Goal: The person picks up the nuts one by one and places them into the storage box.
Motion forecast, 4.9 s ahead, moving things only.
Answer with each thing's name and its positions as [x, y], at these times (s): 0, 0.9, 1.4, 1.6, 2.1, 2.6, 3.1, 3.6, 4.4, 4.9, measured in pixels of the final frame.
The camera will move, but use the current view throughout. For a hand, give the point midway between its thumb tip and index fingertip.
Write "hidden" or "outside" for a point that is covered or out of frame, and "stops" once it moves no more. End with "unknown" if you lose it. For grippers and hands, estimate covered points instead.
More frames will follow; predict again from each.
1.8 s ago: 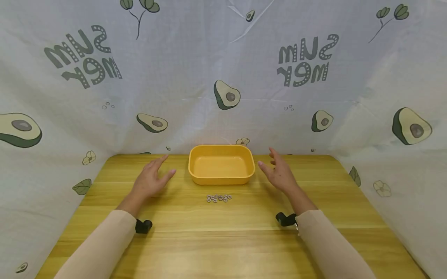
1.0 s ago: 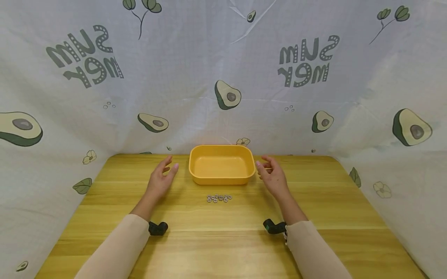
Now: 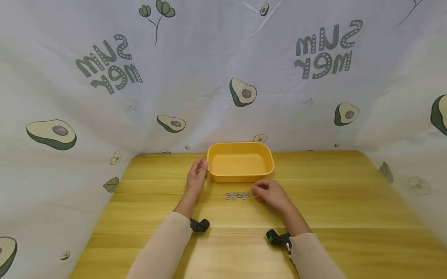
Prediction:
small silver hex nut: [249, 195] [248, 195] [248, 196] [248, 195] [250, 186] [249, 171] [243, 162] stops
right hand: [261, 189] [256, 198] [257, 198] [257, 197] [258, 188] [257, 172] [252, 163] [250, 163] [249, 163] [249, 154]

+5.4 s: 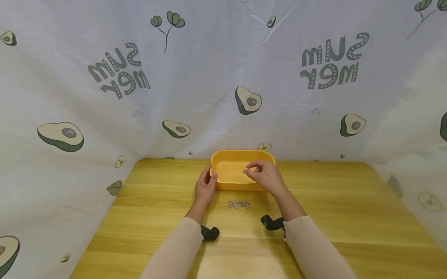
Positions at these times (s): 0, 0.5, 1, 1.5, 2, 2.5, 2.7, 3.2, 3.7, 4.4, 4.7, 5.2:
small silver hex nut: [247, 202] [247, 202] [247, 202] [247, 203] [248, 205] [249, 195] [249, 191] [251, 177] [246, 168] [241, 163] [241, 165] [239, 171]
right hand: [254, 172] [257, 191] [259, 203] [255, 207] [258, 208] [257, 198] [258, 194] [259, 180] [254, 171] [249, 166] [249, 167] [248, 170]

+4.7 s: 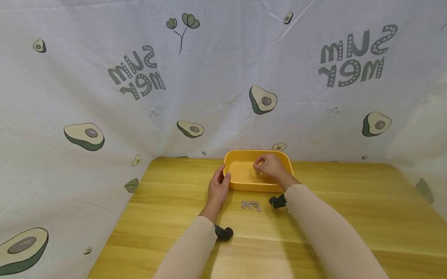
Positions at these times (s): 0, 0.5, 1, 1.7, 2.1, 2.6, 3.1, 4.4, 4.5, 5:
small silver hex nut: [258, 208] [258, 208] [258, 208] [258, 208] [258, 208] [258, 208] [259, 208] [263, 187] [264, 183] [264, 167]
right hand: [263, 167] [262, 170] [263, 165] [264, 166] [266, 183] [268, 204] [269, 211] [272, 190] [273, 186] [273, 171]

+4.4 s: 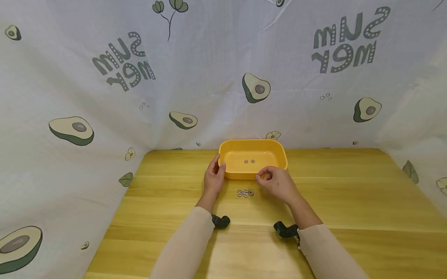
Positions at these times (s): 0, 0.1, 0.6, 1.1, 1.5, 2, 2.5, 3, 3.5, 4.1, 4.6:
small silver hex nut: [258, 177] [258, 173] [259, 157] [256, 153] [255, 154] stops
right hand: [267, 180] [267, 176] [267, 160] [265, 155] [264, 156] [265, 157] [265, 154] [263, 149] [265, 159] [263, 188] [262, 197]

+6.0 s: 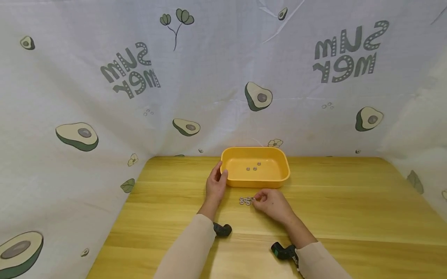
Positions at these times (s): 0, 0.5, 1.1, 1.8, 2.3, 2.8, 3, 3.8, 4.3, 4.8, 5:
larger silver hex nut: [253, 200] [255, 193] [255, 172] [252, 163] [252, 165] stops
right hand: [262, 203] [265, 195] [264, 175] [261, 164] [260, 166] [260, 162] [260, 159] [258, 179] [257, 199] [256, 206] [256, 207]

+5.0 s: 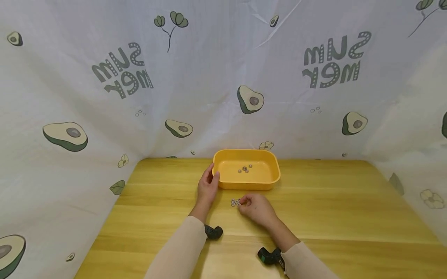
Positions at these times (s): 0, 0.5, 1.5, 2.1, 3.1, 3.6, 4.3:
small silver hex nut: [239, 204] [239, 203] [241, 165] stops
right hand: [247, 209] [248, 207] [250, 167] [248, 166] [248, 160] [247, 174] [248, 198]

